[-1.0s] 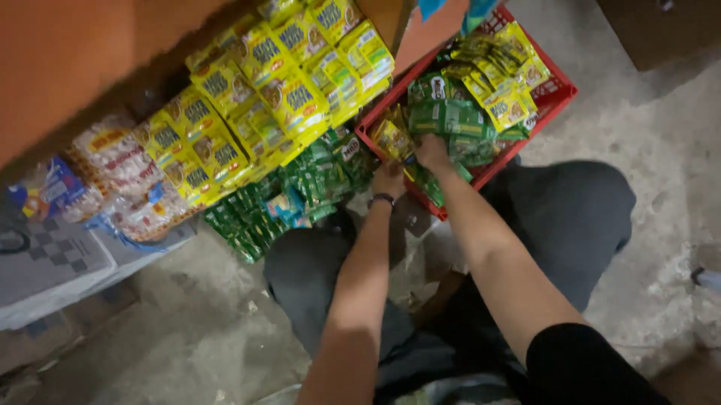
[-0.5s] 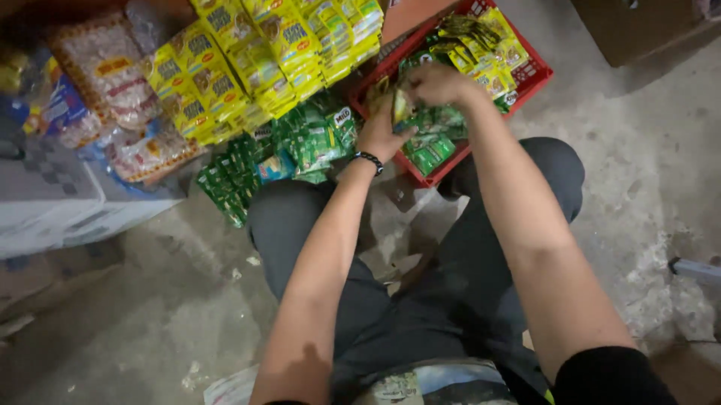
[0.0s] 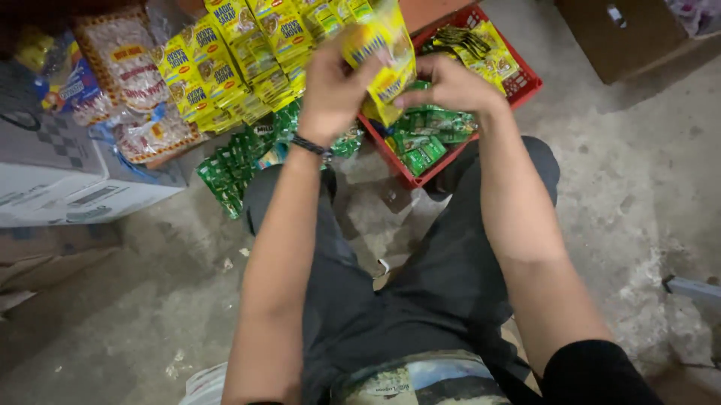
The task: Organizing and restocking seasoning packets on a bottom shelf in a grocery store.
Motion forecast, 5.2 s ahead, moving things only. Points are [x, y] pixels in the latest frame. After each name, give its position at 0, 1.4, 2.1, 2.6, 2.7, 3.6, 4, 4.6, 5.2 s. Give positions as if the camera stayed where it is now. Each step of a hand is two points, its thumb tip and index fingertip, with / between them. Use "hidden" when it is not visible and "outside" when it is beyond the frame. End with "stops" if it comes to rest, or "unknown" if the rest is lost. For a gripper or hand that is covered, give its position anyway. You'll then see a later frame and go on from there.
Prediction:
yellow Magic Sarap sachet strips: [380, 62] [341, 70] [315, 71] [320, 59] [320, 65] [261, 99] [279, 92] [326, 60] [353, 69]
left hand: [378, 54]/[365, 34] [293, 65]/[288, 42] [273, 69]/[288, 53] [312, 65]/[290, 44] [311, 65]/[312, 56] [170, 86]/[186, 74] [197, 72]/[197, 51] [283, 55]/[286, 41] [317, 66]/[328, 49]
right hand: [399, 105]/[394, 83] [370, 84]/[376, 77] [334, 69]/[342, 60] [333, 57]/[345, 71] [333, 58]/[344, 72] [370, 141]/[362, 126] [385, 136]/[368, 120] [370, 79]/[367, 68] [367, 54]/[355, 26]

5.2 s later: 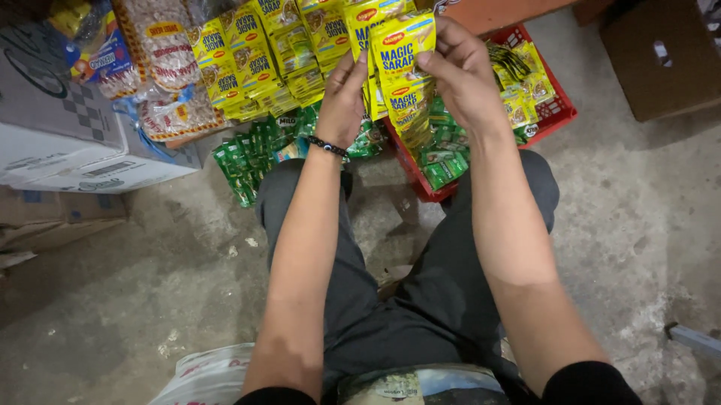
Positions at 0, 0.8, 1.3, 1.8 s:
yellow Magic Sarap sachet strips: [397, 70] [396, 72] [393, 76] [344, 78]
left hand: [363, 60]/[377, 45] [385, 66]/[389, 56] [385, 67]/[386, 56] [304, 52]/[315, 43]
right hand: [419, 56]/[413, 26] [413, 45]/[425, 16] [412, 44]/[408, 34] [375, 126]/[368, 112]

